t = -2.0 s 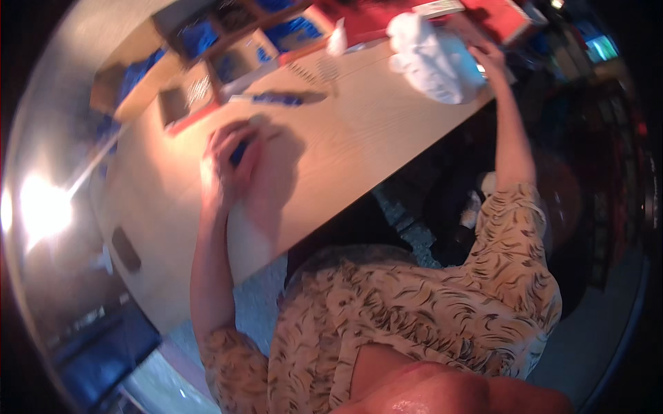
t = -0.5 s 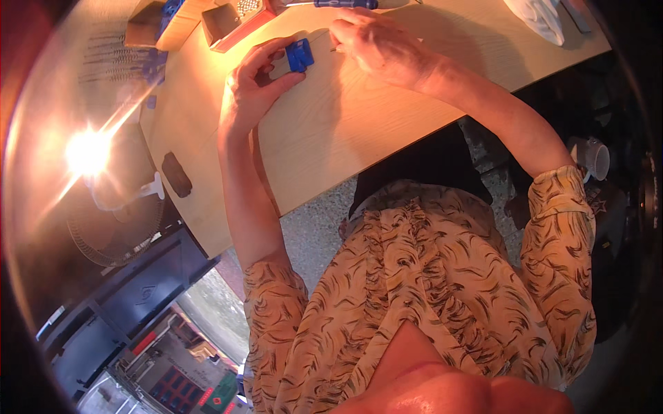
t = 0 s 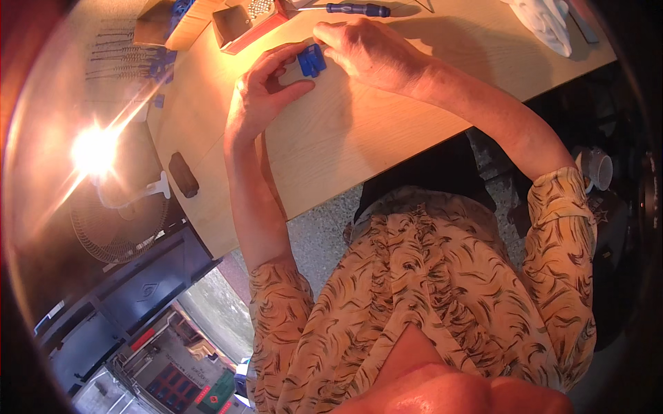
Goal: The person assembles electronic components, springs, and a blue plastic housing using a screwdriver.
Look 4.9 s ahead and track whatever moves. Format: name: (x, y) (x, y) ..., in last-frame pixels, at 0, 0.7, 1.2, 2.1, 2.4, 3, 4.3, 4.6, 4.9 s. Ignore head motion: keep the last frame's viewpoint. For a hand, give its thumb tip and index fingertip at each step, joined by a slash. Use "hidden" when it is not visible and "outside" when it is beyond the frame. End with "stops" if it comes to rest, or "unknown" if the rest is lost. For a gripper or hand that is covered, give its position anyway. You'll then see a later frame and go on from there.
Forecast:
blue plastic housing: (311, 61) (317, 57) (312, 55) (315, 36) (312, 40) (311, 42) (318, 42) (318, 42) (304, 41)
thin metal screw: (339, 50) (324, 46) (327, 49) hidden hidden (327, 31) hidden hidden (331, 22)
left hand: (312, 85)/(303, 48) (313, 71)/(308, 46) (310, 61)/(307, 39) (310, 50)/(302, 24) (315, 51)/(303, 28) (312, 48)/(303, 30) (314, 46)/(312, 37) (311, 44)/(313, 33) (305, 43)/(300, 35)
right hand: (330, 48)/(330, 43) (328, 41)/(329, 36) (328, 43)/(328, 40) (334, 25)/(336, 24) (332, 28)/(334, 25) (334, 32)/(330, 28) (332, 36)/(335, 30) (334, 36)/(338, 31) (339, 17)/(343, 20)

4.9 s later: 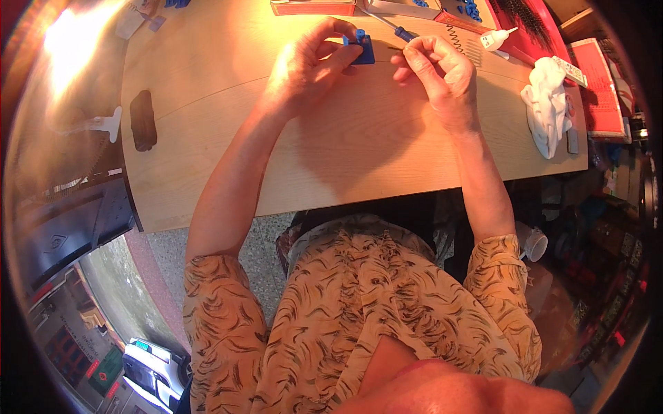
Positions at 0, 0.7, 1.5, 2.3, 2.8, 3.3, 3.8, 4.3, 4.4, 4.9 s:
blue plastic housing: (359, 49) (368, 57) (372, 47) (364, 45) (365, 46) (370, 55) (377, 59) stops
thin metal screw: (395, 49) (383, 64) hidden (399, 50) (405, 49) (389, 56) (392, 51) (397, 51) stops
left hand: (361, 51)/(358, 41) (367, 65)/(374, 56) (367, 55)/(368, 36) (350, 39)/(364, 32) (347, 46)/(366, 30) (355, 52)/(369, 39) (356, 51)/(375, 42) (387, 80)/(384, 38) stops
right hand: (407, 50)/(404, 53) (389, 59)/(386, 73) (381, 67)/(388, 74) (410, 50)/(395, 47) (414, 49)/(404, 53) (408, 53)/(395, 56) (407, 50)/(400, 45) (404, 51)/(399, 53) (407, 51)/(401, 52) (404, 58)/(400, 55)

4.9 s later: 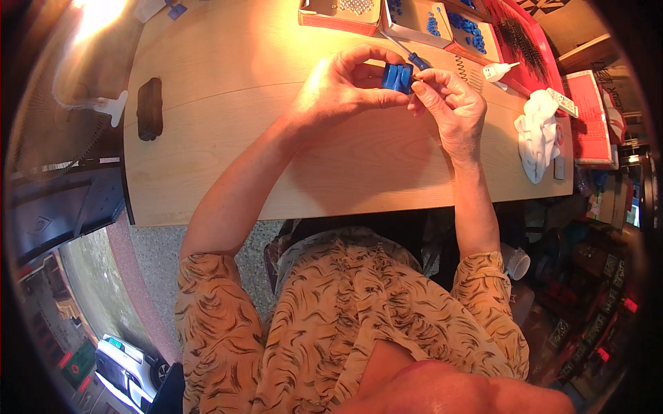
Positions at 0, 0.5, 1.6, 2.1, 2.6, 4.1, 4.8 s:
left hand: (403, 100)/(404, 65) (402, 104)/(402, 68) (405, 106)/(399, 72) (403, 101)/(398, 70) (388, 74)/(394, 66) (390, 87)/(397, 66) (385, 86)/(397, 60)

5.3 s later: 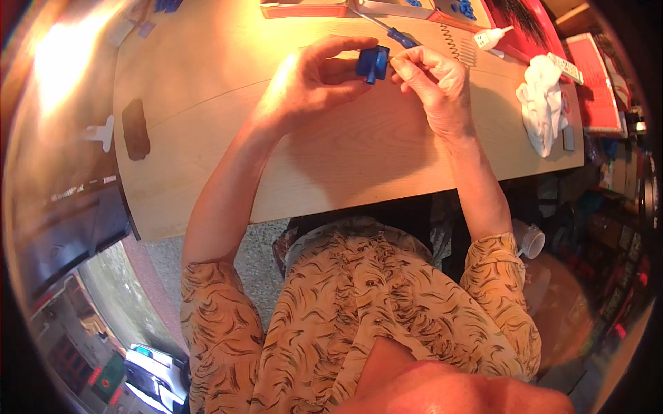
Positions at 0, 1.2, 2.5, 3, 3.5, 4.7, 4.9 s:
blue plastic housing: (373, 63) (374, 50) (376, 46) (380, 50) stops
left hand: (370, 86)/(380, 47) (353, 49)/(366, 53) (375, 70)/(374, 69) (391, 76)/(384, 68) (379, 71)/(369, 64) (373, 61)/(371, 47) (371, 58)/(368, 44)
right hand: (397, 61)/(392, 68) (389, 65)/(396, 60) (401, 58)/(391, 61) (406, 56)/(397, 54) (398, 61)/(393, 56) (404, 56)/(399, 44) (403, 54)/(395, 44)

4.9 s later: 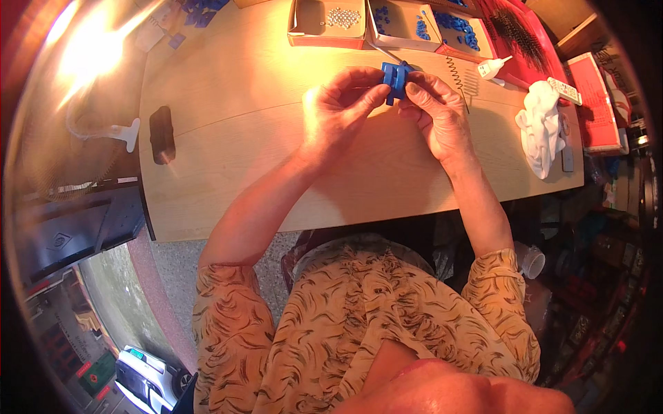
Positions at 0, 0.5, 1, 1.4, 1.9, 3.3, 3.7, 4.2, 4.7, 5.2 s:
blue plastic housing: (395, 81) (401, 83) (408, 81) (406, 73) (412, 69) (402, 78) (405, 77) (401, 77) (336, 67) (318, 69)
left hand: (384, 90)/(382, 77) (390, 90)/(384, 76) (366, 68)/(364, 60) (314, 26)/(319, 24) (354, 30)/(355, 28) (387, 77)/(388, 69) (390, 84)/(393, 69) (389, 85)/(388, 68) (323, 69)/(331, 59) (306, 76)/(313, 65)
right hand: (412, 86)/(406, 76) (417, 85)/(403, 79) (426, 84)/(407, 73) (427, 80)/(412, 75) (433, 77)/(417, 72) (420, 82)/(405, 77) (423, 82)/(408, 75) (418, 82)/(407, 76) (405, 77)/(393, 78) (585, 116)/(585, 114)

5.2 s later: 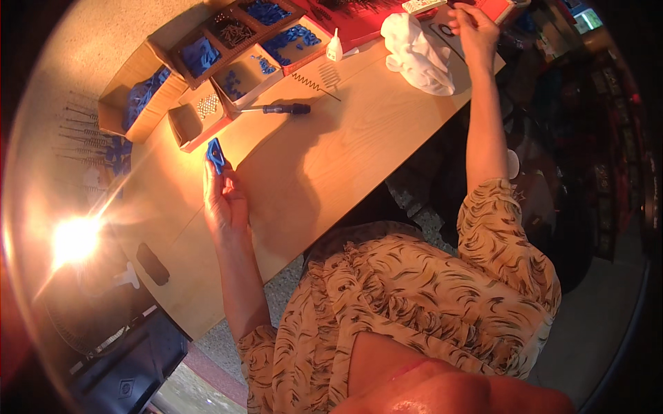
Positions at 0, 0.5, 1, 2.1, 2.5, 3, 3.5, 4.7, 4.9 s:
blue plastic housing: (215, 155) (226, 153) (223, 150) (226, 146) (230, 145) (230, 149) stops
blue-handled screwdriver: (275, 109) (275, 109) (286, 106) (279, 136) (286, 132) (285, 132) (286, 127) (286, 131) (283, 132)
left hand: (211, 167)/(211, 154) (215, 164)/(217, 150) (211, 162)/(213, 147) (216, 161)/(215, 146) (220, 158)/(219, 144) (220, 160)/(218, 148) stops
right hand: (447, 10)/(447, 7) (349, 77)/(343, 57) (303, 112)/(289, 103) (288, 148)/(282, 130) (296, 146)/(289, 128) (298, 138)/(293, 122) (303, 127)/(299, 110) stops

